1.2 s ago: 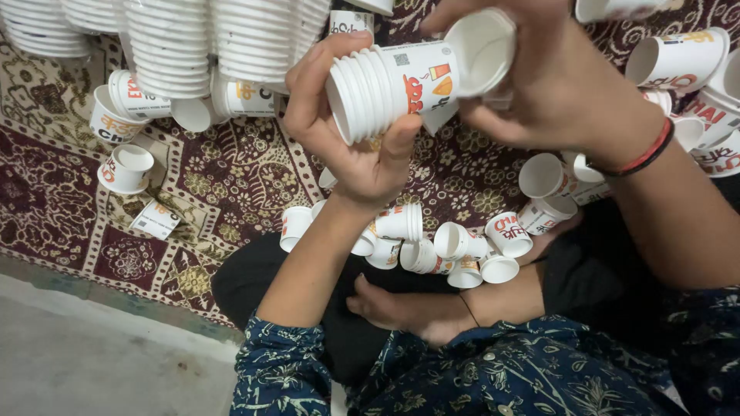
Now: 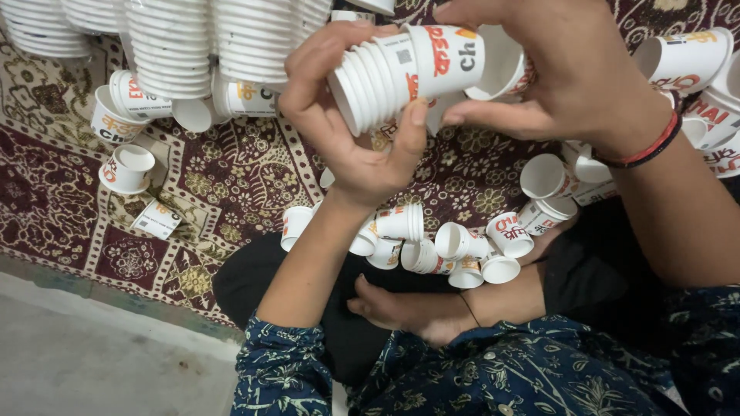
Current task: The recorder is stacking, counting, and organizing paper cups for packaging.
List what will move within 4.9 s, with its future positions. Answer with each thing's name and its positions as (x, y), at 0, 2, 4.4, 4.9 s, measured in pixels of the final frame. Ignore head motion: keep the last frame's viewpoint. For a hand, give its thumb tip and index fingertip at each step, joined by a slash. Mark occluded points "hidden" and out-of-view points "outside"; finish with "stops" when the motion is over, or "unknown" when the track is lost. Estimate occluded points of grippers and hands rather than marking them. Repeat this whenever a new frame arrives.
stack of nested paper cups: (387, 76) (391, 64) (433, 101) (434, 181)
white paper cup with red print: (503, 67) (427, 45) hidden hidden
white paper cup with EKDUM print: hidden (496, 31) (479, 98) hidden
white paper cup with EKDUM print: hidden hidden (525, 69) (476, 170)
left hand: (420, 102)/(334, 50) (414, 97)/(340, 35) (450, 138)/(381, 73) (456, 188)/(398, 155)
right hand: (459, 114)/(468, 25) (476, 78)/outside (519, 117)/(519, 27) outside

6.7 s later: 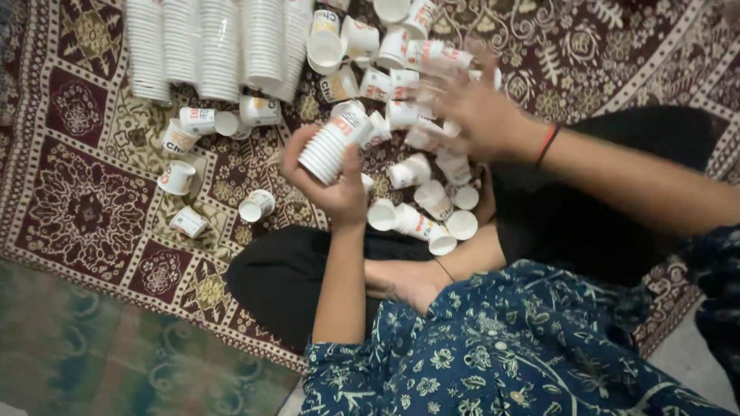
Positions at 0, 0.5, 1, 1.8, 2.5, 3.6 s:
stack of nested paper cups: (334, 143) (374, 136) (358, 129) (347, 119) (362, 125) (409, 132)
white paper cup with EKDUM print: (350, 122) (391, 118) (376, 111) (365, 104) (382, 112) hidden
white paper cup with Chai print: hidden hidden hidden (405, 74) (426, 111) (432, 124)
left hand: (353, 148)/(304, 137) (394, 141)/(347, 121) (376, 132)/(325, 117) (362, 122)/(310, 110) (378, 125)/(330, 112) (427, 144)/(384, 108)

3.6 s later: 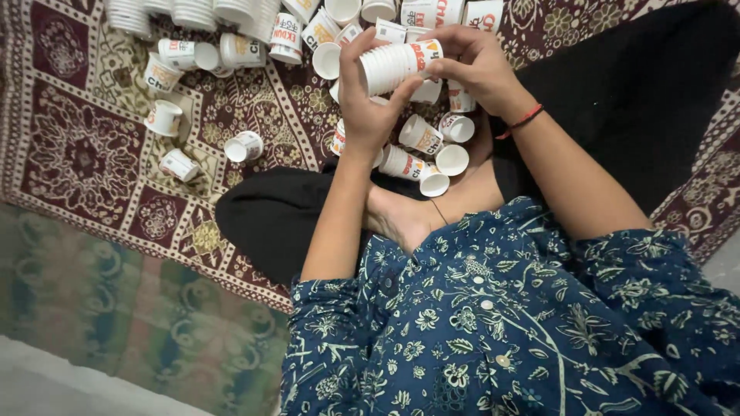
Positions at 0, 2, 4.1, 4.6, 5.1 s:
stack of nested paper cups: (399, 65) (381, 74) (382, 76) (381, 76) (375, 78)
white paper cup with Chai print: (425, 57) (399, 56) hidden hidden hidden
left hand: (417, 78)/(370, 33) (401, 78)/(350, 60) (401, 84)/(354, 60) (400, 83)/(352, 61) (394, 83)/(345, 65)

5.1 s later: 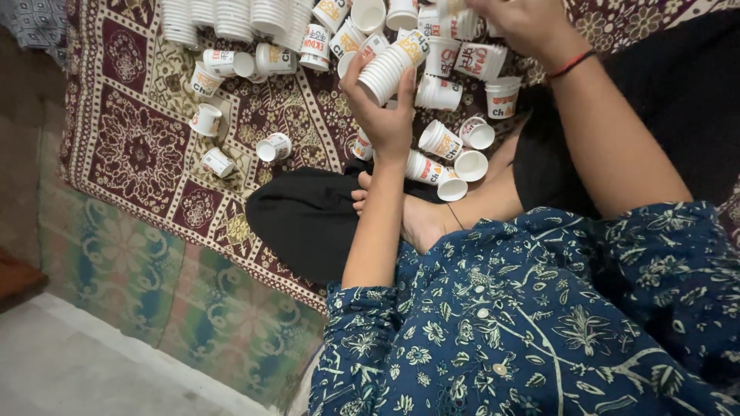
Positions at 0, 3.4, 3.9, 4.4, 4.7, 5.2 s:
stack of nested paper cups: (393, 67) (403, 71) (411, 75) (410, 75) (414, 73) (414, 83)
white paper cup with Chai print: hidden (458, 10) (452, 32) (452, 47) (450, 46) hidden
left hand: (412, 71)/(361, 54) (427, 80)/(369, 62) (433, 83)/(376, 64) (433, 84)/(375, 63) (436, 85)/(378, 61) (442, 89)/(387, 63)
right hand: (469, 8)/(469, 10) (468, 6)/(470, 3) (458, 5)/(440, 16) (445, 23)/(440, 25) (446, 17)/(439, 28) (421, 38)/(430, 42)

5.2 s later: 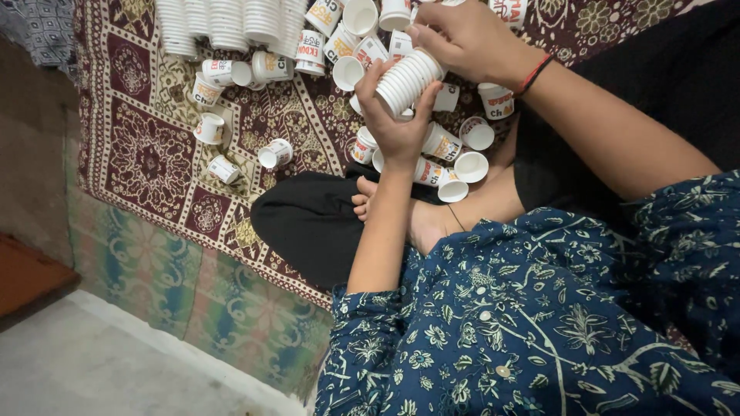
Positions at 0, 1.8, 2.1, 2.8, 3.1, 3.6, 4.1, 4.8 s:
stack of nested paper cups: (409, 81) (397, 76) (381, 78) (389, 87) (392, 88) (404, 83) (397, 63) (364, 41)
white paper cup with red print: hidden hidden hidden (416, 52) (418, 62) (437, 65) (429, 39) (389, 6)
left hand: (439, 86)/(380, 64) (419, 88)/(359, 77) (400, 92)/(340, 90) (413, 91)/(353, 82) (414, 91)/(349, 74) (425, 86)/(356, 61) (412, 66)/(344, 48) (368, 50)/(316, 44)

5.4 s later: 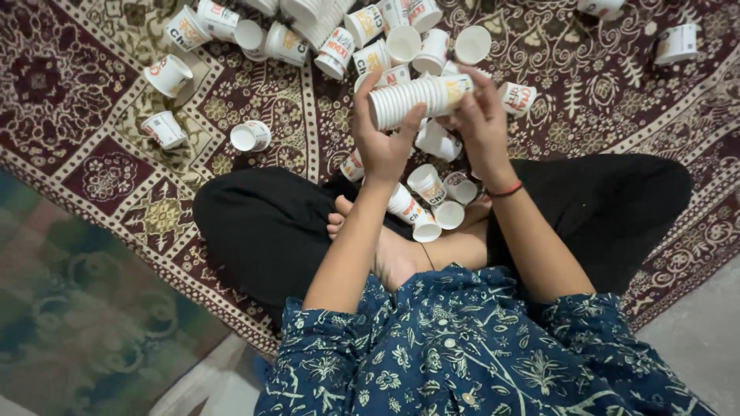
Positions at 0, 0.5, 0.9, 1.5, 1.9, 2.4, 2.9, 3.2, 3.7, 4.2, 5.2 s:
stack of nested paper cups: (419, 99) (417, 104) (422, 95) (407, 89) (401, 88) (417, 96) (434, 105) stops
white paper cup with yellow Chai print: (458, 90) (452, 101) (459, 89) (442, 78) (436, 75) (451, 91) hidden hidden hidden hidden hidden
white paper cup with yellow Chai print: hidden hidden hidden outside (486, 29) (482, 100) (473, 108) (474, 111) (474, 113) (473, 105) hidden
left hand: (422, 106)/(378, 73) (419, 108)/(382, 85) (421, 107)/(392, 83) (397, 99)/(380, 84) (392, 98)/(376, 84) (414, 105)/(393, 87) (422, 110)/(406, 92) (424, 111)/(409, 94) (418, 111)/(411, 86) (413, 109)/(410, 86) (418, 108)/(405, 91)
right hand: (469, 95)/(464, 68) (456, 106)/(455, 88) (473, 99)/(465, 78) (461, 9)/outside (472, 49)/(500, 29) (463, 118)/(484, 80) (455, 127)/(470, 90) (455, 129)/(469, 93) (526, 28)/(510, 29) outside/(498, 11) (478, 124)/(487, 92)

